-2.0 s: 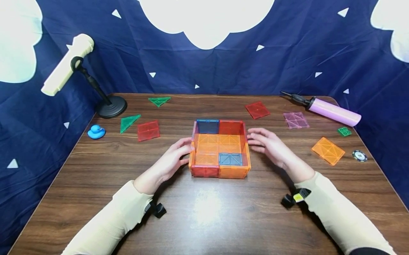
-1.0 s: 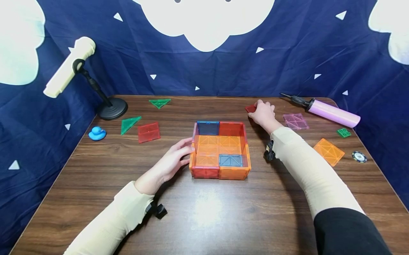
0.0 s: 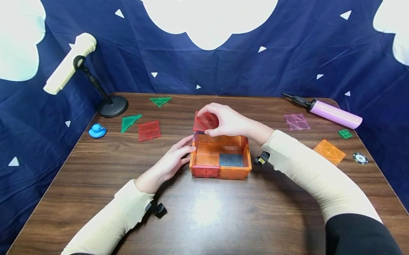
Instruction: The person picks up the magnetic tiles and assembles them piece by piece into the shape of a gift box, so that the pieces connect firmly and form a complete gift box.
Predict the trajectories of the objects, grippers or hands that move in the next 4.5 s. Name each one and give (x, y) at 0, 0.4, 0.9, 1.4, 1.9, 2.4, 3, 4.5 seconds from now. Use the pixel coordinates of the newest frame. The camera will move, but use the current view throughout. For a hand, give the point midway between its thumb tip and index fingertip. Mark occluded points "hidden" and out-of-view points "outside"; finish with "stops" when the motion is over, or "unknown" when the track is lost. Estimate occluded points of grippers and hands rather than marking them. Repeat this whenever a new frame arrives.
red square magnetic tile: (206, 121) (203, 129) (205, 129) stops
purple square magnetic tile: (297, 122) (297, 122) (297, 122) (297, 122) (292, 124) (291, 119) (263, 116) (233, 131)
left hand: (189, 142) (189, 142) (189, 142) (189, 133) (193, 129) stops
right hand: (196, 124) (194, 133) (195, 133) (218, 117) (284, 109) (285, 119) (255, 116) (227, 132)

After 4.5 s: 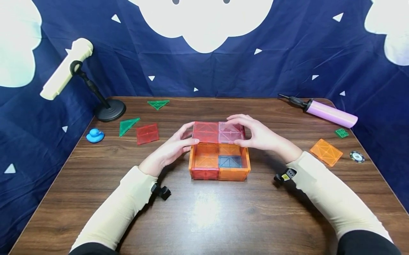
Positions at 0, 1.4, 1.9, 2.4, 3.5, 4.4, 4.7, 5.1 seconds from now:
orange square magnetic tile: (327, 152) (318, 149) (279, 135) (232, 147) (201, 155) (206, 154) stops
left hand: (191, 131) (191, 128) (191, 129) (191, 128) (191, 129) (162, 126) (146, 132) (142, 135)
right hand: (225, 134) (312, 150) (272, 137) (225, 150) (193, 159) (226, 131) (231, 126) (233, 129)

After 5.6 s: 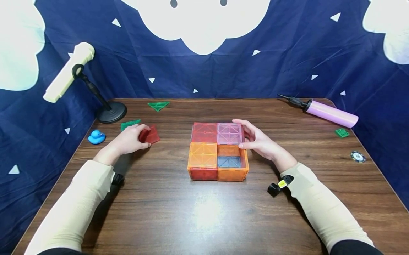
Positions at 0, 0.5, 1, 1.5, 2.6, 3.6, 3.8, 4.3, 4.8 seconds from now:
red square magnetic tile: (204, 132) (204, 132) (204, 132) (204, 132) (204, 132) (204, 141) (206, 145) (207, 145) (212, 147)
purple square magnetic tile: (229, 133) (229, 133) (229, 133) (229, 133) (229, 133) (216, 123) (212, 125) stops
orange square magnetic tile: (203, 154) (203, 154) (203, 154) (203, 154) (203, 154) (228, 151) (231, 151) (233, 151) (239, 148)
red square magnetic tile: (149, 135) (168, 126) (225, 147) (237, 157) (234, 156) (239, 131) (237, 129) (237, 129) (236, 126)
multicolored magnetic tile box: (218, 152) (218, 152) (218, 152) (218, 152) (219, 152) (221, 144) (221, 145) (222, 145) (225, 144)
left hand: (143, 137) (165, 129) (221, 152) (234, 162) (192, 126) (182, 147) (184, 149) (191, 141) (190, 136)
right hand: (230, 133) (231, 132) (233, 129) (234, 129) (240, 151) (248, 129) (247, 126) (241, 135) (241, 131)

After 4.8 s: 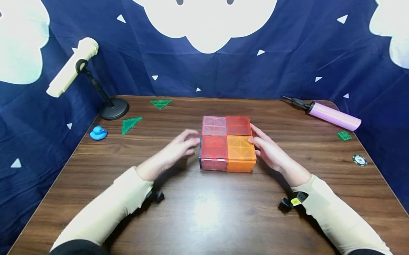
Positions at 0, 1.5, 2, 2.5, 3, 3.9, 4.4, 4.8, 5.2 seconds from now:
green triangular magnetic tile: (160, 104) (182, 135) (186, 134) (184, 131) (199, 118) (217, 131) stops
green triangular magnetic tile: (130, 124) (130, 124) (130, 124) (130, 124) (130, 124) (130, 124) (130, 124) (132, 123) (165, 132)
left hand: (193, 135) (176, 138) (174, 137) (175, 129) (190, 117) (210, 129) (165, 116) (135, 130) (163, 140)

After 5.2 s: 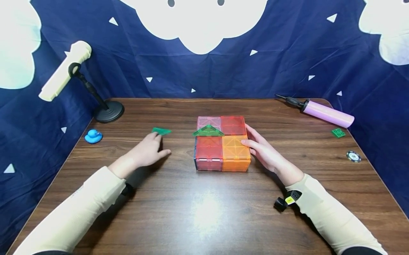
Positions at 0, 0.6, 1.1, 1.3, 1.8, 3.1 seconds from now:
green triangular magnetic tile: (160, 133) (175, 139) (176, 140) (176, 140) (176, 125) (240, 131)
left hand: (159, 142) (168, 138) (166, 137) (164, 136) (166, 124) (227, 128)

